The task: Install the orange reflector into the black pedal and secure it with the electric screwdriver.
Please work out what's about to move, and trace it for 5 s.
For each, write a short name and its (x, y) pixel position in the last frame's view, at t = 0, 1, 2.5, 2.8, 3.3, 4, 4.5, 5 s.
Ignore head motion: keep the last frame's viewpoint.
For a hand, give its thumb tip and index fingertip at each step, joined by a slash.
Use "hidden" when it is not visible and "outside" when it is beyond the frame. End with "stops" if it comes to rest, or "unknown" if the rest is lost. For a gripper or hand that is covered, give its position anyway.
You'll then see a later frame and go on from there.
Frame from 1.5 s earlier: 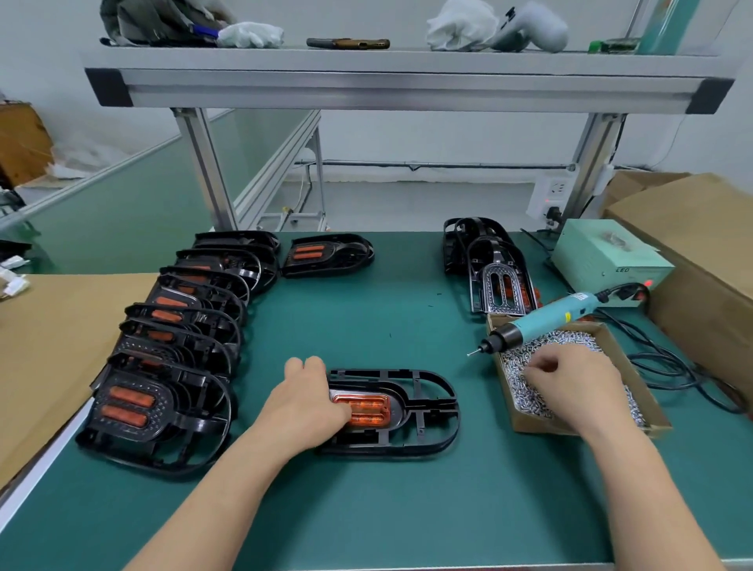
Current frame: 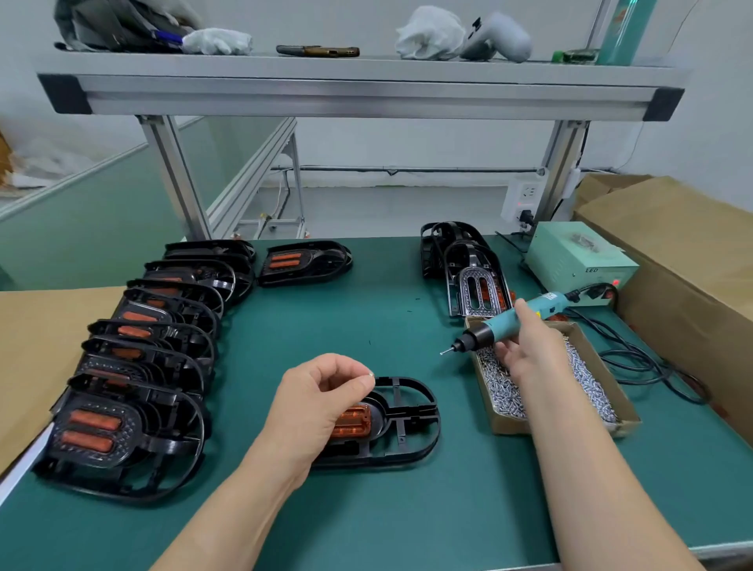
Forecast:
teal electric screwdriver: (518, 320) (492, 268) (454, 278) (427, 294) (417, 299) (405, 298) (413, 301) (495, 301)
left hand: (371, 379)/(369, 378) (372, 388)/(372, 390) (349, 409)/(351, 398) (349, 423)/(360, 420) stops
right hand: (515, 299)/(514, 313) (448, 247)/(464, 259) (414, 262)/(425, 277) (390, 279)/(401, 294) (382, 286)/(392, 300) (369, 292)/(380, 307) (380, 293)/(392, 309) (514, 279)/(498, 289)

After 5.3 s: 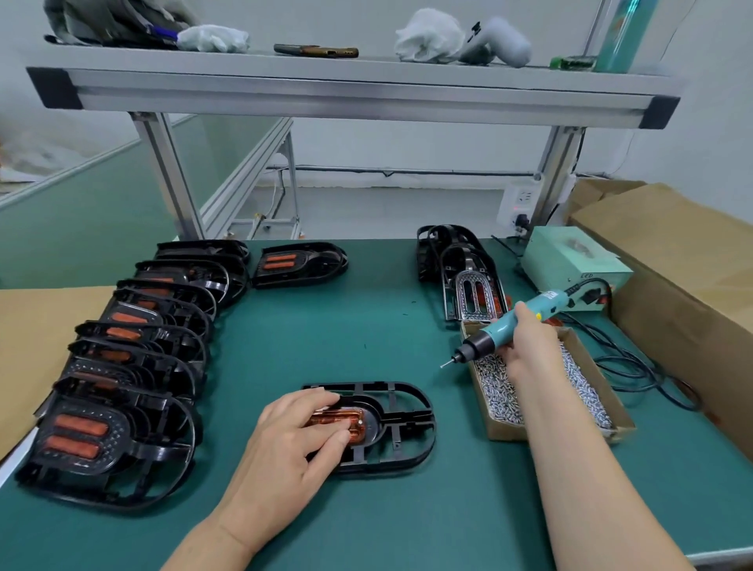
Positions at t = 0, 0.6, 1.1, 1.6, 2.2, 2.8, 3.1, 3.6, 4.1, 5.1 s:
teal electric screwdriver: (513, 324) (514, 327) (514, 327) (514, 327) (514, 327) (515, 326) (554, 318) (491, 294) (463, 300) (454, 305)
black pedal with orange reflector: (365, 427) (364, 426) (382, 432) stops
small silver screw: hidden hidden hidden hidden hidden hidden hidden (365, 404) (354, 411) (335, 408)
left hand: (342, 430)/(353, 425) (356, 450)/(353, 425) (366, 456)/(362, 424) (393, 379)/(403, 366) (353, 382)/(361, 383) (331, 387)/(336, 378) (343, 397)/(340, 391) (357, 418)/(358, 412) (348, 421)/(349, 415) (337, 418)/(312, 356)
right hand: (514, 303)/(513, 314) (511, 359)/(503, 357) (497, 369)/(501, 384) (415, 333)/(416, 373) (450, 319)/(448, 327) (504, 302)/(507, 320) (537, 283)/(536, 291) (441, 267)/(456, 275) (415, 275)/(426, 289) (419, 276)/(433, 289)

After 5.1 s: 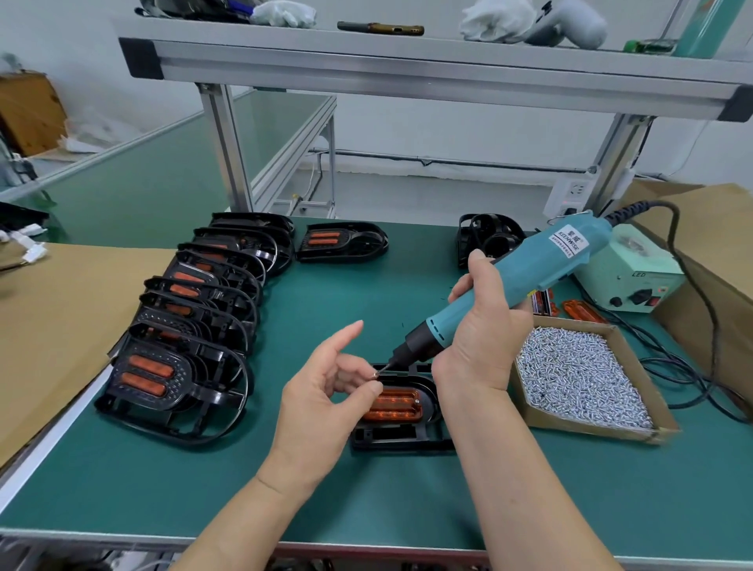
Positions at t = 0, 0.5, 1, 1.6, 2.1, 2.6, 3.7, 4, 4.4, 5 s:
teal electric screwdriver: (508, 283) (430, 266) (417, 272) (410, 274) (417, 285) (466, 269) (562, 327) (562, 324) stops
black pedal with orange reflector: (409, 409) (414, 407) (415, 408) (416, 408) (415, 409) (411, 410) (416, 406) (403, 394) (374, 372) (362, 347)
left hand: (378, 385)/(359, 324) (394, 459)/(353, 329) (393, 455)/(344, 326) (393, 454)/(344, 326) (393, 451)/(345, 329) (391, 452)/(346, 331) (390, 454)/(349, 332) (386, 438)/(341, 330) (371, 415)/(325, 327) (363, 381)/(312, 312)
right hand: (471, 255)/(483, 268) (391, 257)/(400, 271) (380, 267)/(388, 279) (373, 271)/(382, 282) (378, 279)/(393, 300) (428, 249)/(437, 262) (554, 312)/(566, 321) (543, 317)/(581, 319) (545, 317)/(591, 303) (410, 293)/(420, 291)

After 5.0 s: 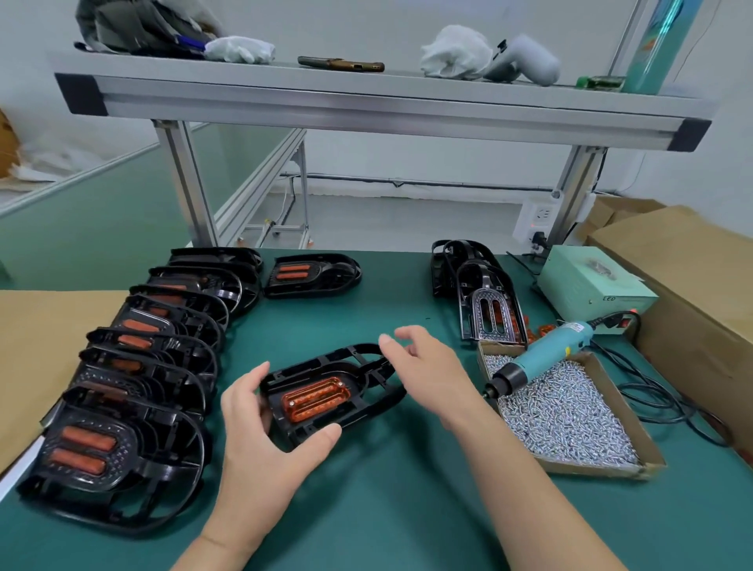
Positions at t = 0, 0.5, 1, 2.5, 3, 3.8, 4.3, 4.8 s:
black pedal with orange reflector: (334, 393) (324, 340) (316, 319) (310, 292) stops
black pedal frame: (491, 306) (491, 306) (491, 306) (491, 306) (488, 293) (421, 277) (342, 374) (362, 411)
left hand: (335, 438)/(277, 362) (311, 410)/(234, 350) (302, 408)/(260, 357) (296, 417)/(280, 373) (295, 412)/(289, 378) (337, 422)/(302, 366) (339, 439)/(285, 364) (335, 472)/(300, 358)
right hand: (383, 332)/(394, 327) (380, 317)/(371, 318) (363, 300)/(360, 289) (423, 281)/(452, 255) (463, 310)/(478, 285) (415, 285)/(424, 291) (363, 384)/(358, 391) (494, 342)/(500, 366)

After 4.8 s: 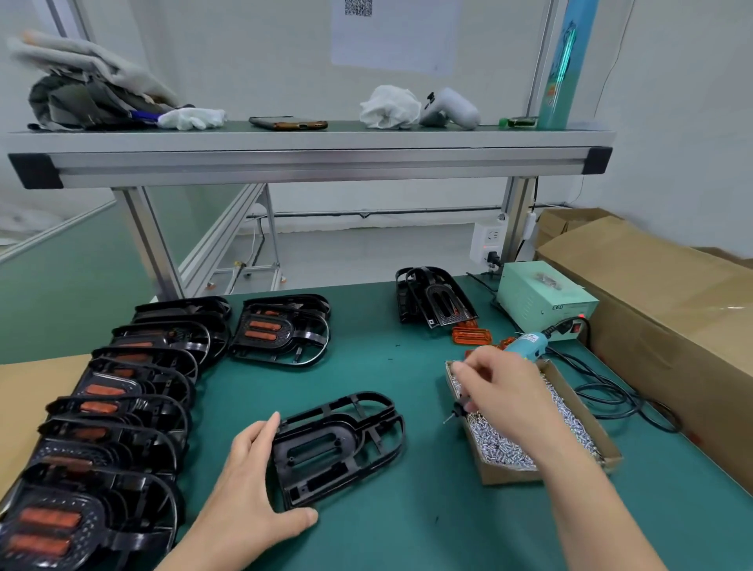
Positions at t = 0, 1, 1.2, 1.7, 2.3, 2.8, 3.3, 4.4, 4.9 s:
teal electric screwdriver: (518, 356) (518, 356) (518, 356) (518, 356) (518, 356) (502, 370) (506, 371) (501, 373) (501, 373)
black pedal frame: (337, 447) (354, 458) (359, 460) (358, 468) stops
orange reflector: (472, 337) (472, 337) (472, 337) (472, 337) (472, 337) (472, 337) (472, 337) (431, 319) (358, 403)
left hand: (316, 515)/(274, 402) (319, 519)/(291, 412) (327, 526)/(298, 416) (360, 438)/(380, 427) (332, 422)/(329, 424) (341, 433)/(339, 426) (306, 432)/(311, 427) (275, 435)/(282, 441) (275, 432)/(281, 437)
right hand: (456, 363)/(463, 385) (496, 409)/(496, 415) (504, 399)/(503, 407) (371, 418)/(375, 401) (436, 359)/(454, 360) (499, 346)/(502, 364) (503, 350)/(521, 369) (441, 314)/(423, 304) (378, 400)/(374, 393)

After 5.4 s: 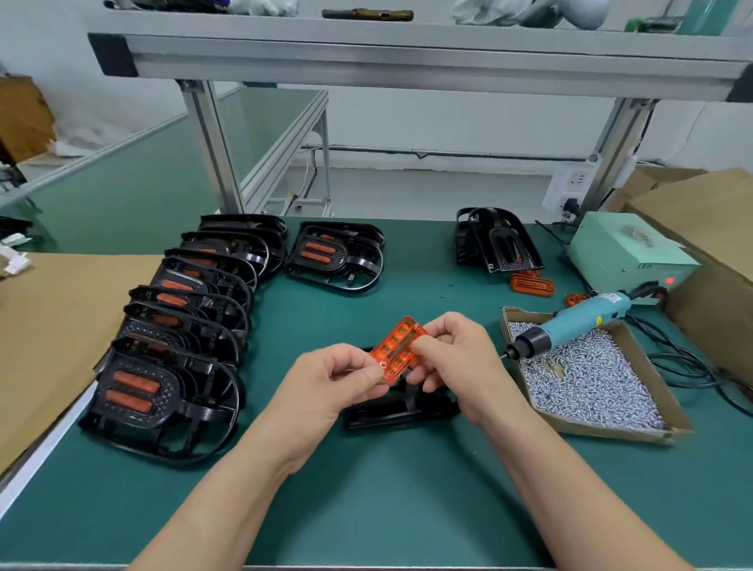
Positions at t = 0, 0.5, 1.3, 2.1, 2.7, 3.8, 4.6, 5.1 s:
teal electric screwdriver: (572, 323) (572, 323) (572, 323) (572, 323) (572, 323) (577, 318) (527, 284) (514, 293)
orange reflector: (397, 348) (395, 350) (386, 354) (371, 371) (376, 374) (396, 373) stops
left hand: (378, 371)/(381, 377) (375, 367)/(377, 374) (359, 365)/(363, 370) (338, 379)/(341, 386) (359, 400)/(362, 404) (384, 363)/(387, 351) (399, 372)/(397, 363) (397, 357)/(398, 353)
right hand: (416, 348)/(419, 341) (411, 345)/(414, 341) (412, 354)/(412, 358) (401, 371)/(392, 379) (406, 358)/(414, 367) (563, 302)/(576, 315) (503, 251)/(512, 260) (498, 260)/(507, 269)

